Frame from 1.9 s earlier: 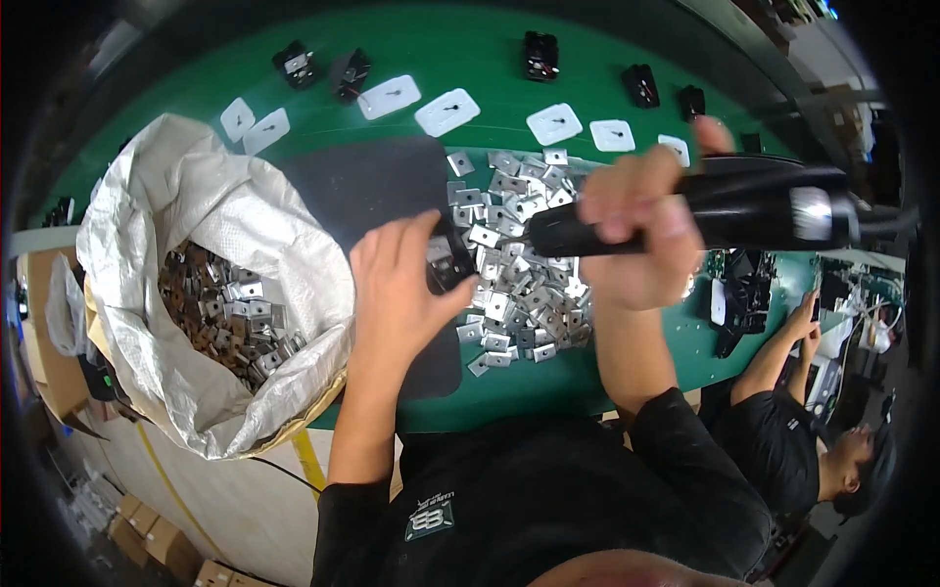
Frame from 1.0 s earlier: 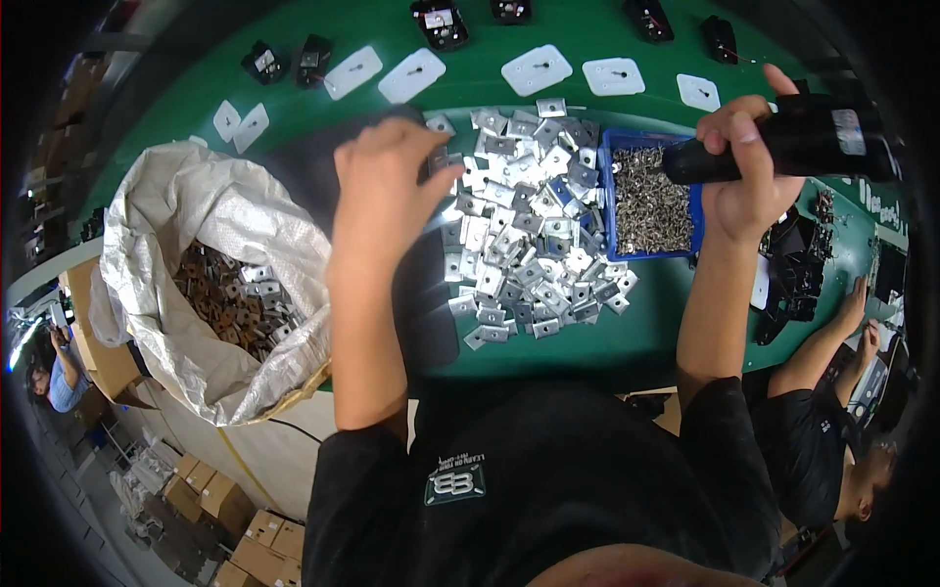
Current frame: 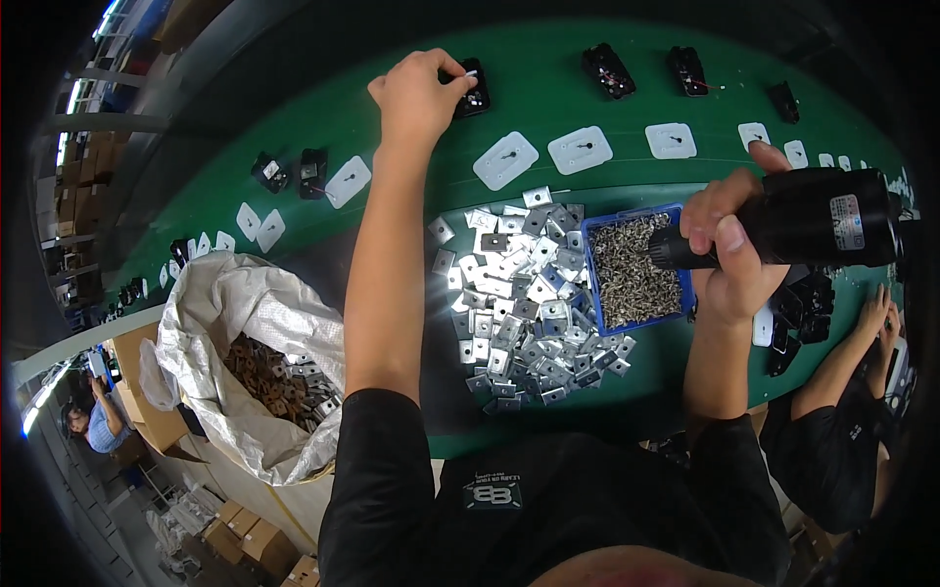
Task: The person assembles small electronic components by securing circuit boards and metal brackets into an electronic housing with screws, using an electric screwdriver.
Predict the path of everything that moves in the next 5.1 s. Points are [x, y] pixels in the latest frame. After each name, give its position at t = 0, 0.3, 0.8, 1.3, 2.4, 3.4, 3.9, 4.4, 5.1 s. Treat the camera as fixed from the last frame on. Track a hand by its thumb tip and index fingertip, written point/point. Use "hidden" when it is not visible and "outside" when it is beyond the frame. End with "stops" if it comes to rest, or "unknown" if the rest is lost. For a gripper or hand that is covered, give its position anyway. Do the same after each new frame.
black electric screwdriver: [778, 225] [777, 219] [771, 205] [756, 232] [596, 413] [570, 410] [526, 397] [531, 383] [476, 369]
black electronic housing: [468, 88] [468, 88] [456, 91] [411, 345] [410, 359] [410, 359] [423, 348] [424, 350] [425, 358]
small silver metal bracket: [470, 75] [464, 74] [453, 80] hidden [417, 356] [417, 356] [430, 343] [430, 344] [424, 349]
left hand: [468, 83]/[454, 79] [461, 80]/[444, 78] [455, 81]/[435, 62] [411, 336]/[400, 309] [516, 402]/[496, 391] [416, 345]/[391, 317] [430, 338]/[419, 320] [440, 344]/[423, 320] [444, 377]/[408, 325]
right hand: [717, 224]/[745, 131] [717, 217]/[746, 125] [700, 210]/[722, 114] [750, 229]/[760, 127] [680, 500]/[687, 440] [641, 481]/[643, 378] [572, 426]/[533, 310] [574, 404]/[534, 283] [497, 380]/[455, 275]

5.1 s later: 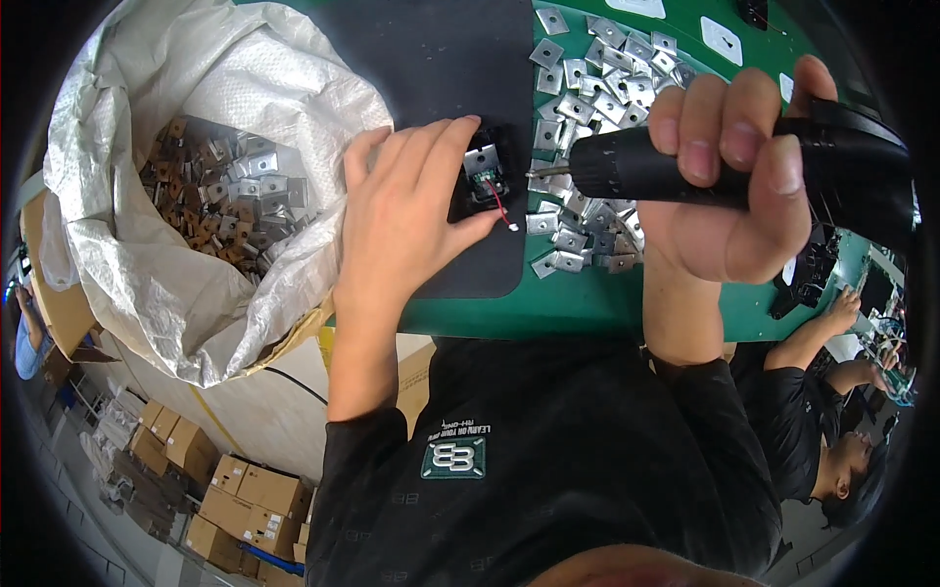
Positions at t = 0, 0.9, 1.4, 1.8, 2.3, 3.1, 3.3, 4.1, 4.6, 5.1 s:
black electric screwdriver: [734, 164] [673, 124] [723, 88] [879, 219] [876, 184] [890, 185] [884, 182] [863, 156] [851, 150] [884, 224]
black electronic housing: [482, 173] [494, 173] [499, 167] [566, 4] outside stops
black electronic housing: hidden hidden hidden outside outside outside outside outside [504, 140] [491, 142]
small silver metal bracket: [482, 161] [491, 155] [525, 67] outside outside stops
small silver metal bracket: hidden hidden hidden hidden hidden outside outside hidden hidden [491, 138]
left hand: [484, 213]/[471, 121] [507, 205]/[488, 117] [506, 204]/[483, 117] [585, 41]/outside outside outside outside outside [527, 125]/[530, 73] [726, 161]/[734, 140]
right hand: [798, 184]/[806, 50] [614, 127]/[670, 10] [533, 113]/[572, 19] unknown

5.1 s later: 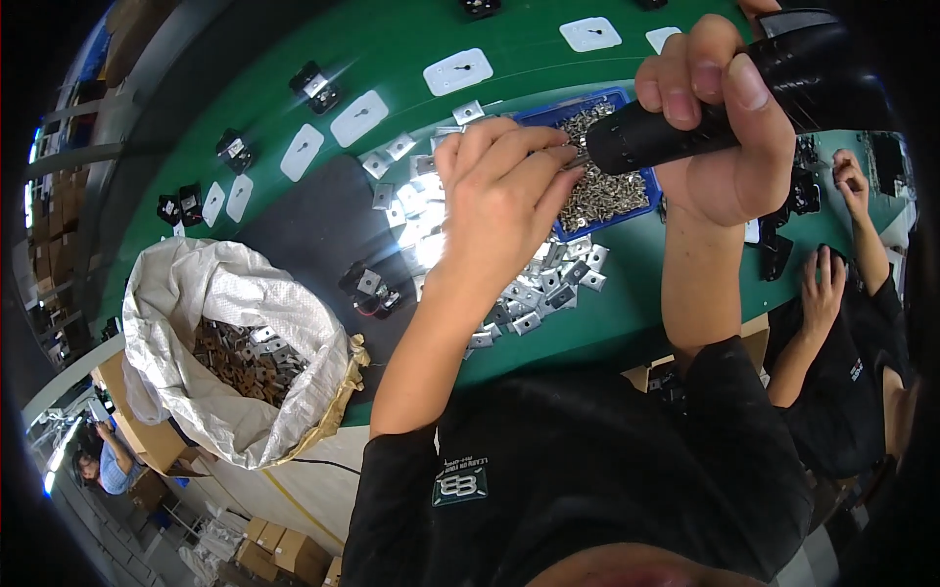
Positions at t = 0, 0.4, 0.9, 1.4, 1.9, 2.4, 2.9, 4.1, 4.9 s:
black electric screwdriver: [742, 103] [745, 121] [739, 171] [694, 251] [646, 273] [585, 301] [494, 266] [300, 289] [309, 284]
left hand: [569, 180]/[560, 157] [569, 184]/[562, 163] [554, 203]/[561, 160] [523, 256]/[522, 212] [521, 269]/[514, 234] [521, 287]/[519, 227] [462, 323]/[389, 251] [412, 303]/[360, 255] [416, 296]/[365, 250]
right hand: [756, 95]/outside [765, 113]/outside [759, 196]/[747, 5] [787, 324]/[822, 111] [758, 365]/[797, 121] [667, 399]/[672, 65] [558, 347]/[479, 125] [326, 317]/[261, 235] [342, 319]/[275, 258]

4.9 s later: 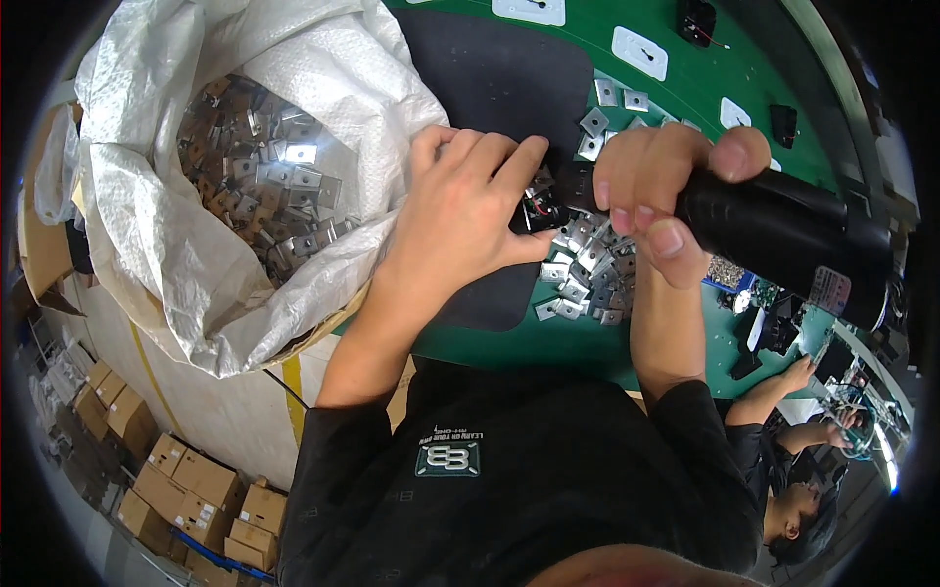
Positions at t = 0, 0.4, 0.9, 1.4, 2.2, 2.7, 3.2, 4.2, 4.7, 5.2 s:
black electric screwdriver: [734, 217] [742, 210] [834, 266] [848, 227] [812, 190] [832, 205] [848, 212] [832, 251] [830, 319] [819, 366]
black electronic housing: [539, 200] [535, 198] [559, 155] [701, 65] [665, 46] stops
black electronic housing: [726, 26] [726, 26] [726, 26] [726, 26] [726, 26] [726, 26] [726, 26] [545, 188] [536, 200] [536, 200]
small silver metal bracket: [539, 181] [566, 166] [603, 149] [752, 92] [765, 96] stops
small silver metal bracket: hidden hidden hidden hidden [650, 137] [665, 7] outside [552, 183] [546, 190] [540, 197]
left hand: [542, 230]/[541, 150] [540, 230]/[538, 145] [582, 205]/[592, 100] [724, 107]/[759, 71] [633, 122]/[627, 106] [650, 6]/outside outside [534, 170]/[534, 144] [678, 244]/[700, 222] [719, 279]/[737, 266]
right hand: [637, 243]/[726, 152] [624, 237]/[704, 167] [869, 283]/[882, 226] [845, 221]/[871, 195] [805, 163]/[817, 133] [822, 179]/[832, 145] [809, 213]/[853, 201] [826, 222]/[844, 200] [843, 329]/[875, 302] [841, 426]/[875, 396]

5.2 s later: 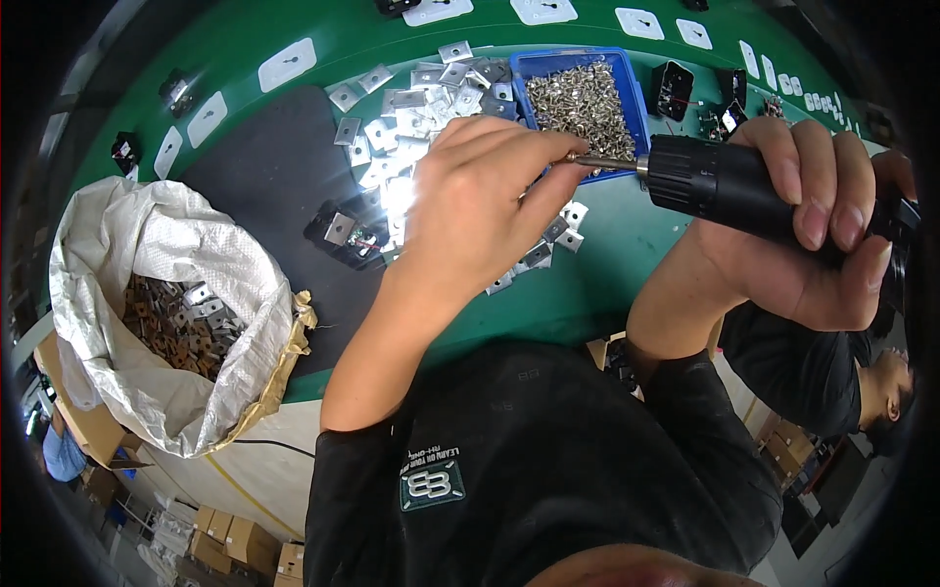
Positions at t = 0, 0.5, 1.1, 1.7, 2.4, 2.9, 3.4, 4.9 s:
black electric screwdriver: [771, 195] [744, 219] [656, 237] [299, 189] [296, 189] [308, 149] [736, 86] [753, 65]
black electronic housing: [342, 235] [342, 235] [342, 235] [370, 224] [383, 220] [386, 212] [457, 69] outside
small silver metal bracket: [339, 229] [339, 229] [339, 229] [343, 219] [328, 223] [321, 220] [418, 62] outside
left hand: [564, 174]/[571, 144] [531, 201]/[535, 182] [484, 224]/[473, 196] [389, 260]/[331, 187] [387, 249]/[333, 180] [387, 241]/[335, 177] [465, 106]/[436, 23] outside

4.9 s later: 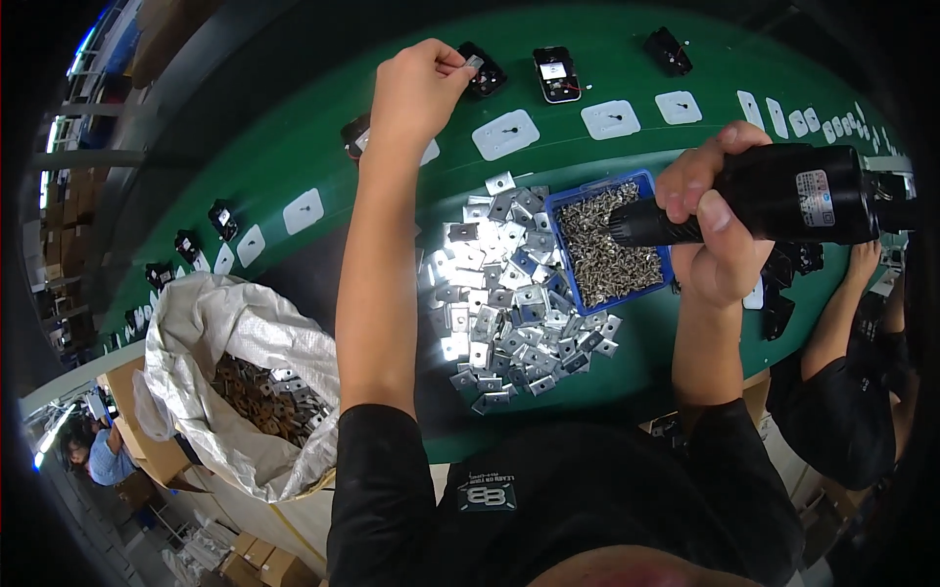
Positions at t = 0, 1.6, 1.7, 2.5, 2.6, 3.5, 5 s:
black electric screwdriver: [749, 201] [741, 292] [734, 302] [564, 398] [541, 400] [366, 396] [680, 295]
black electronic housing: [482, 69] [482, 69] [482, 69] [482, 69] [482, 69] [476, 333] [427, 302]
small silver metal bracket: [474, 63] [397, 350] [397, 350] [397, 350] [397, 350] [414, 346] [399, 313]
left hand: [468, 73]/[453, 66] [415, 346]/[393, 310] [428, 344]/[404, 306] [475, 379]/[453, 368] [466, 379]/[447, 367] [443, 374]/[393, 326] [430, 336]/[377, 289]
right hand: [699, 200]/[719, 122] [850, 346]/[865, 237] [849, 369]/[867, 259] [666, 532]/[658, 415] [636, 540]/[596, 419] [391, 463]/[327, 376] [746, 330]/[766, 157]

